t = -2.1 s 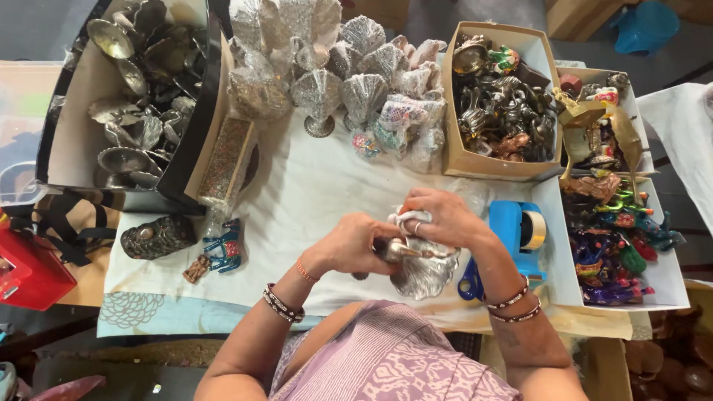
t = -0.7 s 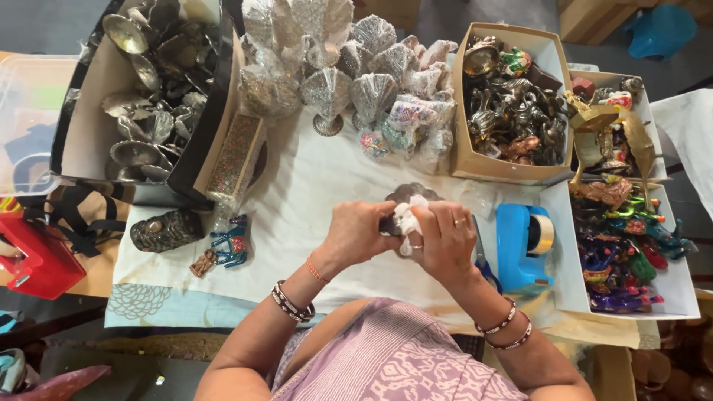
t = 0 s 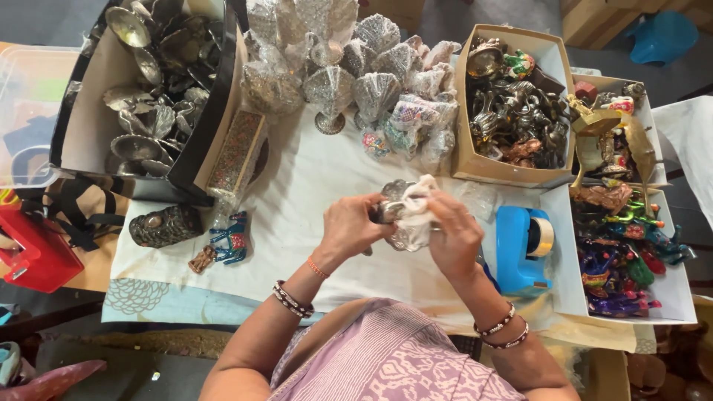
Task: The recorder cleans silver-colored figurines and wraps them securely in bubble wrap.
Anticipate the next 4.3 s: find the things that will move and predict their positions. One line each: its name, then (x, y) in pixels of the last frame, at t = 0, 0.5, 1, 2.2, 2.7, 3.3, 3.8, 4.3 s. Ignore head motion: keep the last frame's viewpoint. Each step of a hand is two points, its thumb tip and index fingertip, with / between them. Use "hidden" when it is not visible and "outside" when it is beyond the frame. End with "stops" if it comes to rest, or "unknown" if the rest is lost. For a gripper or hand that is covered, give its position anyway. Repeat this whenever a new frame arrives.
silver peacock figurine: (397, 212) (411, 246) (385, 224) (380, 178) (408, 181) (377, 195) (394, 202) (392, 198)
white cleaning cloth: (416, 212) (457, 218) (430, 199) (418, 222) (435, 234) (430, 232) (432, 203) (420, 218)
left hand: (394, 226)/(390, 208) (405, 252)/(407, 239) (392, 228)/(396, 221) (378, 188)/(378, 177) (372, 213)/(368, 197) (341, 187)/(369, 164) (384, 227)/(389, 152) (380, 214)/(376, 150)
right hand: (434, 216)/(429, 205) (470, 199)/(457, 188) (438, 195)/(421, 185) (420, 217)/(411, 205) (445, 209)/(425, 190) (432, 223)/(420, 213) (420, 205)/(419, 199) (411, 212)/(409, 193)

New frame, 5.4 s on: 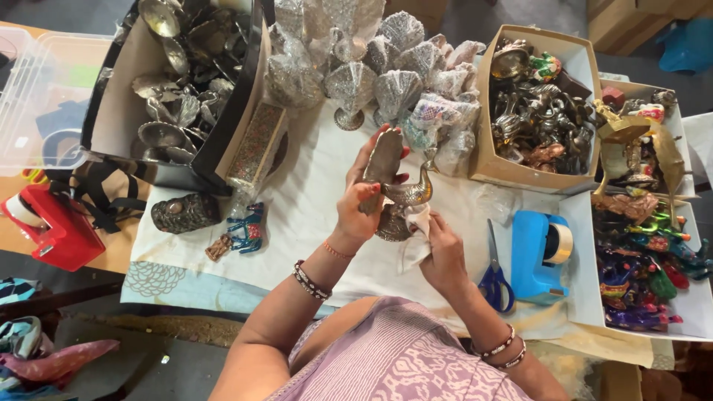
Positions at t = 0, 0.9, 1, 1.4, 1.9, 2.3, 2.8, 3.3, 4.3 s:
silver peacock figurine: (394, 187) (422, 184) (423, 185) (406, 178) (403, 199) (391, 196) (403, 203) (392, 190) (412, 211)
white cleaning cloth: (416, 232) (461, 205) (458, 208) (475, 203) (380, 251) (410, 254) (423, 249) (444, 230) (501, 179)
left hand: (371, 190)/(385, 127) (413, 194)/(421, 168) (409, 187)/(415, 166) (386, 176)/(392, 155) (393, 189)/(414, 204) (378, 182)/(391, 182) (391, 189)/(398, 190) (384, 179)/(388, 186) (401, 191)/(415, 194)
right hand: (413, 239)/(414, 220) (446, 206)/(444, 202) (442, 208)/(442, 202) (449, 208)/(466, 189) (378, 245)/(388, 235) (411, 256)/(411, 240) (421, 247)/(410, 231) (428, 232)/(430, 212) (482, 177)/(491, 150)

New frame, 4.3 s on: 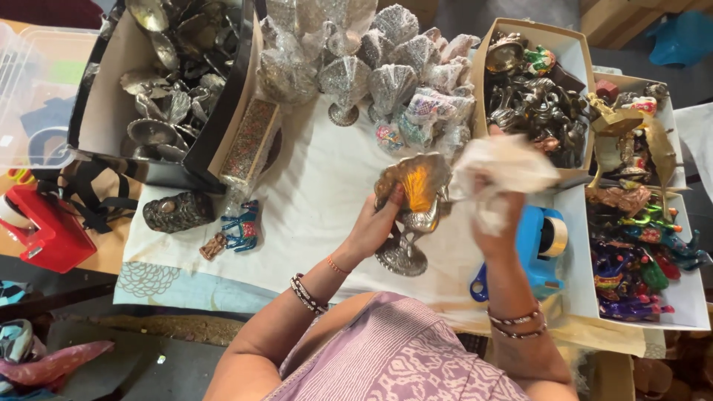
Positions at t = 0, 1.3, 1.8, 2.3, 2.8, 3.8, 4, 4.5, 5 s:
silver peacock figurine: (410, 208) (411, 211) (416, 183) (409, 181) (407, 185) (407, 210) (398, 189) (401, 183) (400, 193)
white cleaning cloth: (501, 176) (447, 205) (450, 198) (425, 181) (421, 192) (436, 198) (445, 206) (408, 195) (442, 209)
left hand: (399, 188)/(413, 191) (407, 189)/(420, 194) (402, 213)/(395, 193) (379, 201)/(384, 197) (375, 202)/(378, 200) (376, 206)/(378, 203) (360, 197)/(364, 194) (367, 199)/(370, 196) (368, 203)/(369, 195)
right hand: (482, 175)/(491, 147) (448, 203)/(441, 201) (447, 199)/(442, 200) (424, 217)/(420, 197) (424, 219)/(418, 206) (448, 207)/(440, 194) (455, 220)/(447, 208) (409, 221)/(403, 210) (449, 213)/(457, 203)

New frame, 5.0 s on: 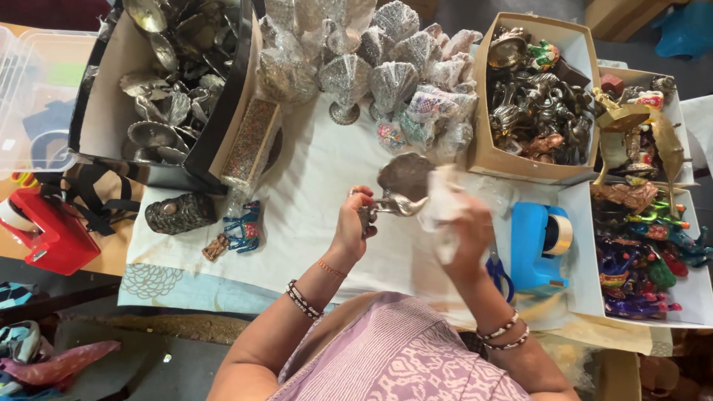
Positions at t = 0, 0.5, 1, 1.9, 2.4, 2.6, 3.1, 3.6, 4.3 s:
silver peacock figurine: (399, 192) (405, 204) (417, 209) (412, 209) (397, 193) (388, 177) (419, 198) (391, 192) (363, 178)
white cleaning cloth: (441, 207) (423, 206) (500, 191) (463, 167) (441, 204) (444, 220) (465, 220) (432, 212) (399, 197)
left hand: (368, 201)/(368, 194) (380, 207)/(377, 199) (379, 211)/(386, 216) (375, 211)/(376, 210) (361, 197)/(363, 198) (350, 189)/(356, 189) (385, 199)/(397, 188) (372, 181)/(395, 187) (349, 170)/(355, 155)
right hand: (448, 211)/(457, 201) (414, 204)/(413, 216) (533, 180)/(519, 171) (469, 180)/(468, 165) (443, 218)/(445, 209) (449, 232)/(440, 217) (458, 199)/(452, 199) (426, 206)/(425, 204) (404, 209)/(404, 186)

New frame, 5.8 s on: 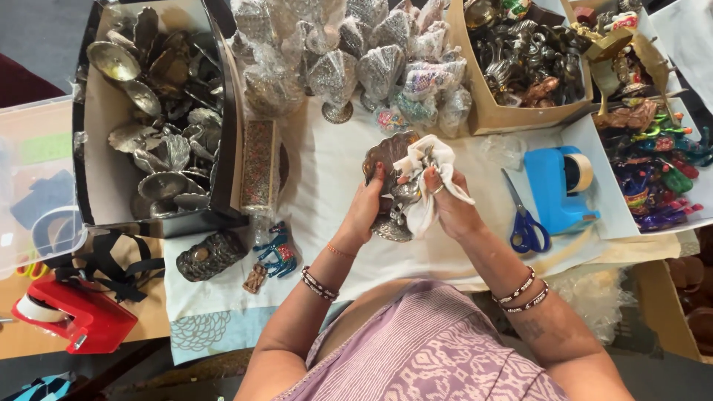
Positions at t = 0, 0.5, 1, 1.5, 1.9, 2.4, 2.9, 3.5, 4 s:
silver peacock figurine: (392, 184) (376, 173) (391, 169) (430, 175) (412, 170) (404, 169) (391, 174) (402, 185) (381, 189)
white cleaning cloth: (432, 176) (448, 187) (469, 189) stops
left hand: (377, 164)/(397, 167) (353, 159)/(375, 161) (364, 169)/(384, 165) (371, 163)/(374, 147) (388, 171)/(395, 162) (386, 172)/(394, 168) (361, 168)/(374, 163) (375, 176)/(375, 167) (363, 180)/(359, 177)
right hand: (432, 168)/(416, 162) (446, 190)/(456, 186) (423, 189)/(423, 168) (462, 176)/(422, 176) (447, 177)/(424, 181) (416, 192)/(415, 182) (432, 185)/(441, 171) (416, 204)/(407, 200) (397, 200)/(399, 191)

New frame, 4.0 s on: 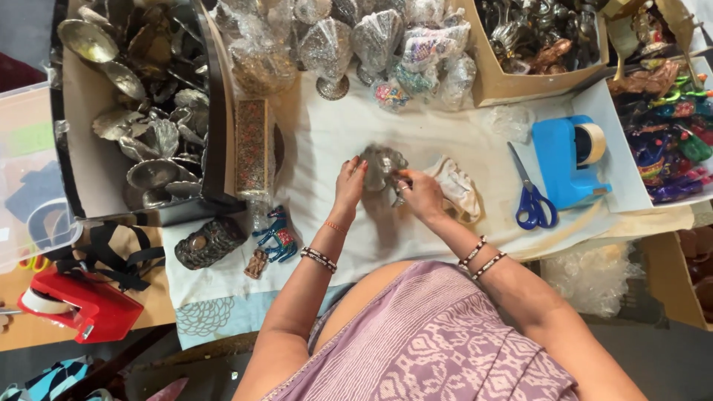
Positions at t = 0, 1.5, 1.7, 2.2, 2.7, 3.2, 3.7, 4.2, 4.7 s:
silver peacock figurine: (383, 169) (412, 173) stops
bunch of translucent plastic wrap: (588, 278) (588, 278) (588, 278) (588, 278) (588, 278) (653, 277) (663, 291) (663, 291) (676, 275)
left hand: (364, 162)/(360, 158) (429, 173)/(426, 159) (467, 184)/(466, 171) (476, 244)/(478, 211) (474, 247)/(475, 214) (476, 243)/(470, 215) (479, 236)/(469, 208) (474, 235)/(464, 209) (475, 232)/(466, 205)
right hand: (399, 183)/(401, 174) outside/(712, 185) outside outside (569, 303)/(584, 285) (626, 289)/(628, 288) (566, 305)/(572, 304) (621, 245)/(661, 236) (583, 254)/(585, 255)

